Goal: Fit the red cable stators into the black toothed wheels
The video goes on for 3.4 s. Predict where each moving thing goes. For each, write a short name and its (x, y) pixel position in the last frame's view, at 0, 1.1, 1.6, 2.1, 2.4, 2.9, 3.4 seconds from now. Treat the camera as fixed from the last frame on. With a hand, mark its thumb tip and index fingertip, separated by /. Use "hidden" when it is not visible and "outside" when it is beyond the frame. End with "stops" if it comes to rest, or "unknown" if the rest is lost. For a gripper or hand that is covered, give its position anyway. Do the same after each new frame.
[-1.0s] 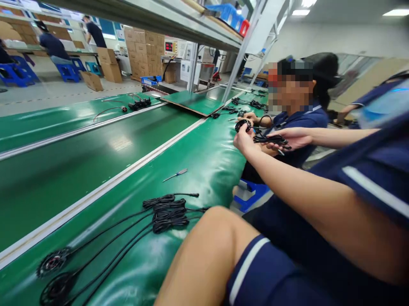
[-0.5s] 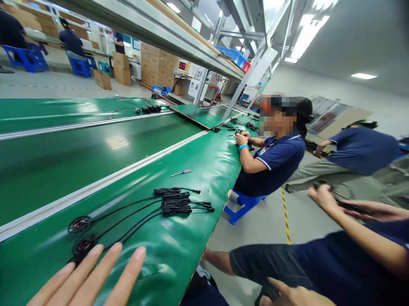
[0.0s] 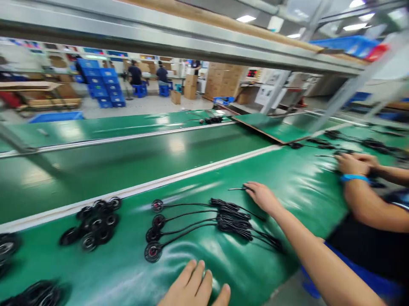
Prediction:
small clear-handled screwdriver: (240, 189) hidden hidden hidden (112, 195) (44, 232) (70, 212)
bunch of black cables with fitted wheels: (211, 223) (252, 191) hidden hidden hidden hidden hidden
pile of black toothed wheels: (35, 294) (35, 294) (35, 294) (35, 294) outside outside outside
pile of black toothed wheels: (93, 224) (93, 224) (93, 224) (93, 224) (101, 230) (71, 266) (67, 275)
pile of black toothed wheels: (8, 252) (8, 252) (8, 252) (8, 252) (8, 252) (8, 252) (5, 272)
left hand: (215, 301)/(226, 283) (211, 200)/(218, 183) (238, 223)/(248, 210) outside outside outside outside
right hand: (244, 188)/(244, 185) (283, 209)/(283, 201) unknown

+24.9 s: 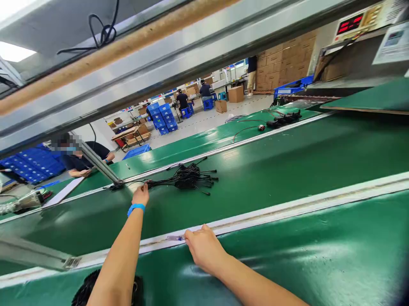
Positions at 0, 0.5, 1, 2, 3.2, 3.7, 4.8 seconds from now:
bunch of black cables with red stators: (182, 178) (189, 175) (196, 174) (207, 169) hidden (228, 163) (267, 163)
left hand: (152, 186)/(147, 185) (161, 178)/(155, 176) (163, 177)/(160, 177) (174, 187)/(173, 183) unknown
right hand: (188, 241)/(188, 242) (188, 236)/(187, 239) (189, 235)/(187, 239) (187, 233)/(186, 237) (187, 234)/(186, 237) (187, 235)/(187, 238) (166, 296)/(171, 290)

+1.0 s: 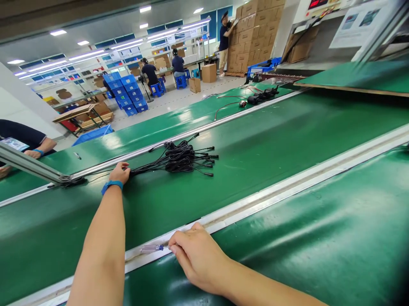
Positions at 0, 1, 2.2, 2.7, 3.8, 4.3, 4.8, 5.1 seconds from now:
small clear-handled screwdriver: (157, 247) (156, 247) (158, 250) (163, 247) hidden hidden hidden outside
bunch of black cables with red stators: (175, 159) (190, 153) hidden (216, 143) (289, 136) outside (386, 293) (324, 303)
left hand: (131, 167)/(126, 167) (148, 179)/(145, 174) unknown
right hand: (174, 247)/(172, 251) (172, 244)/(170, 248) (172, 247)/(170, 249) (172, 248)/(172, 250) outside unknown

